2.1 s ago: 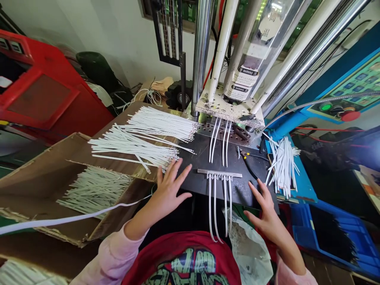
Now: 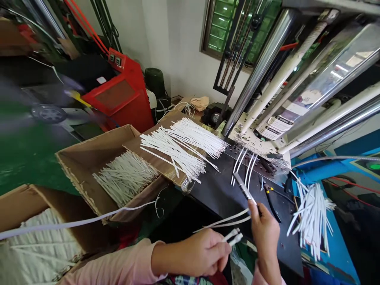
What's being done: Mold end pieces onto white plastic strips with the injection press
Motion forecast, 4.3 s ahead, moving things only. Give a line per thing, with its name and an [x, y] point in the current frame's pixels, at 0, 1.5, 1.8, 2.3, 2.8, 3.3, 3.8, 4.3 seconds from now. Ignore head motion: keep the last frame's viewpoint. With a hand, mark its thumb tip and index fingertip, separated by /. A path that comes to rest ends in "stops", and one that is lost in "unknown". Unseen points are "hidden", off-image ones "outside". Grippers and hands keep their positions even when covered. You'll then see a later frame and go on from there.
slotted metal holder bar: [245, 190] [233, 195] [233, 195] [233, 195] [235, 194] [233, 195] [230, 201] [231, 201]
white plastic strip: hidden [211, 165] [242, 164] [242, 247] [225, 239] [221, 236] [223, 239] [225, 236]
white plastic strip: hidden hidden hidden hidden [215, 232] [205, 239] [205, 242] [211, 244]
left hand: [234, 234]/[221, 259] [207, 178]/[216, 167] [210, 156]/[212, 160] [231, 146]/[237, 144] [213, 192]/[242, 191] [227, 185]/[230, 187] [224, 193]/[225, 198] [224, 194]/[225, 198]
right hand: [249, 204]/[249, 209] [220, 171]/[219, 172] [277, 180]/[276, 179] [257, 208]/[255, 206] [239, 205]/[236, 205] [234, 206]/[233, 204] [232, 207]/[227, 199] [232, 206]/[227, 197]

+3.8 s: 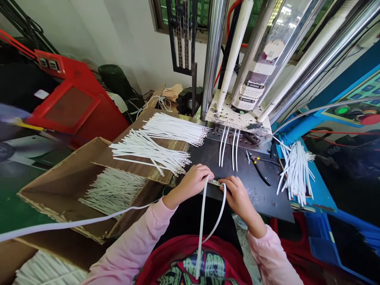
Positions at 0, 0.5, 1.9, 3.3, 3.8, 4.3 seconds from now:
white plastic strip: [219, 217] [220, 214] [224, 210] [221, 216] stops
white plastic strip: [202, 226] [208, 226] [218, 214] [212, 231] stops
white plastic strip: hidden hidden [209, 146] [254, 229] [250, 230] [250, 227]
white plastic strip: hidden hidden hidden [170, 209] [181, 227] [180, 226]
left hand: [212, 176]/[214, 180] [212, 177]/[214, 181] [198, 133]/[201, 133] [186, 152]/[190, 146] [206, 178]/[209, 180] [209, 178]/[208, 182]
right hand: [223, 187]/[217, 180] [223, 186]/[217, 179] [229, 148]/[227, 148] [231, 186]/[228, 187] stops

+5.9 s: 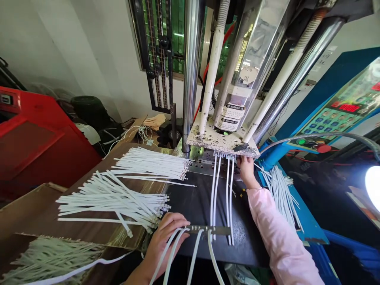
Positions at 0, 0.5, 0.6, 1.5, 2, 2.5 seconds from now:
slotted metal holder bar: [205, 230] [205, 188] [207, 188] [206, 181] stops
slotted metal holder bar: [226, 155] [211, 218] stops
black and yellow cutting pliers: [240, 185] [241, 197] [242, 198] [236, 166] [237, 170] [237, 174]
bunch of four white plastic strips: [222, 198] [215, 259] stops
comb-shaped plastic runner: [224, 158] [212, 223] stops
white plastic strip: [214, 263] [225, 251] [237, 251] [217, 221] [218, 216] [219, 219]
white plastic strip: [194, 260] [202, 256] [212, 252] [208, 221] stops
white plastic strip: [172, 256] [183, 257] [192, 255] [191, 224] stops
white plastic strip: [161, 256] [166, 262] [172, 259] [184, 226] stops
left hand: [185, 229]/[189, 227] [187, 192]/[188, 186] [188, 191]/[191, 186] [193, 183]/[196, 179] stops
right hand: [241, 150]/[238, 154] [231, 211]/[231, 213] [234, 210]/[236, 209] [237, 167]/[232, 171] [220, 156]/[220, 152] [234, 178]/[236, 179]

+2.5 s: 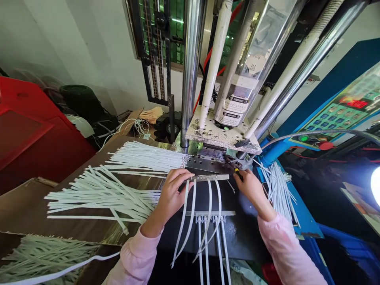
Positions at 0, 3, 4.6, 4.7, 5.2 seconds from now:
slotted metal holder bar: [211, 213] [211, 213] [211, 213] [211, 213] [203, 226]
black and yellow cutting pliers: [237, 170] [242, 197] stops
bunch of four white plastic strips: [213, 253] [213, 253] [213, 253] [213, 253] outside
white plastic strip: [219, 218] [223, 177] [223, 183] stops
white plastic strip: [209, 218] [216, 176] [216, 181] stops
white plastic strip: [191, 221] [208, 174] stops
white plastic strip: [182, 222] [205, 174] stops
left hand: [192, 180]/[195, 176] [204, 154]/[210, 147] [155, 242]/[171, 209] [171, 243]/[176, 211] [195, 228]/[200, 225]

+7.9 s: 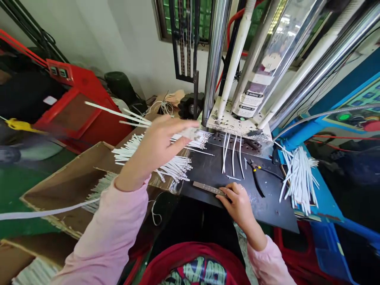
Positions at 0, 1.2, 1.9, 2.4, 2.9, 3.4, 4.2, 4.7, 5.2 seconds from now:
white plastic strip: hidden [204, 155] [253, 239] [238, 245] [239, 240] [240, 232] [240, 232] [243, 243] [243, 243]
white plastic strip: hidden hidden [196, 233] [203, 243] [198, 240] [193, 231] [193, 231] [202, 240] [202, 240]
white plastic strip: hidden hidden hidden hidden hidden hidden [290, 220] [241, 223] [230, 235]
left hand: [192, 139]/[198, 128] [200, 142]/[200, 145] [198, 171]/[203, 171] [208, 185]/[211, 186] [210, 189]/[212, 190] [197, 160]/[205, 158] [202, 147]/[203, 150] [204, 130]/[205, 132] [191, 169]/[196, 169]
right hand: [219, 195]/[219, 190] [228, 159]/[225, 159] [227, 193]/[226, 194] [223, 194]/[219, 197] [228, 187]/[221, 180] [204, 142]/[203, 141] [275, 175]/[275, 172] [233, 195]/[230, 195] [229, 197]/[226, 196]

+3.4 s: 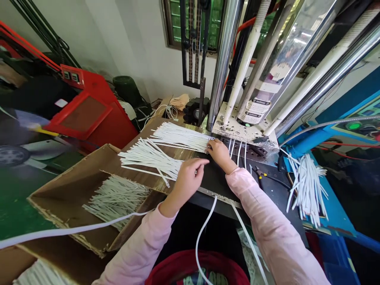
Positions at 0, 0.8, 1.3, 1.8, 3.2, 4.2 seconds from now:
slotted metal holder bar: [218, 197] [218, 197] [218, 196] [216, 195] [225, 200] [227, 189]
white plastic strip: [251, 243] [251, 243] [252, 257] [252, 257] [249, 238] [227, 203]
white plastic strip: [198, 241] [198, 241] [211, 252] [210, 252] [214, 222] [204, 199]
white plastic strip: hidden [300, 233] [247, 233] [236, 246] [236, 237] [220, 206]
white plastic strip: hidden hidden hidden [205, 209] [201, 222] [188, 200]
left hand: [203, 166]/[210, 164] [207, 152]/[208, 155] [212, 138]/[212, 140] [199, 177]/[205, 178] [210, 192]/[215, 192] [207, 183]/[212, 180]
right hand: [209, 148]/[208, 146] [283, 184]/[282, 181] [239, 204]/[235, 203] [235, 205]/[231, 204] [258, 171]/[258, 169] unknown

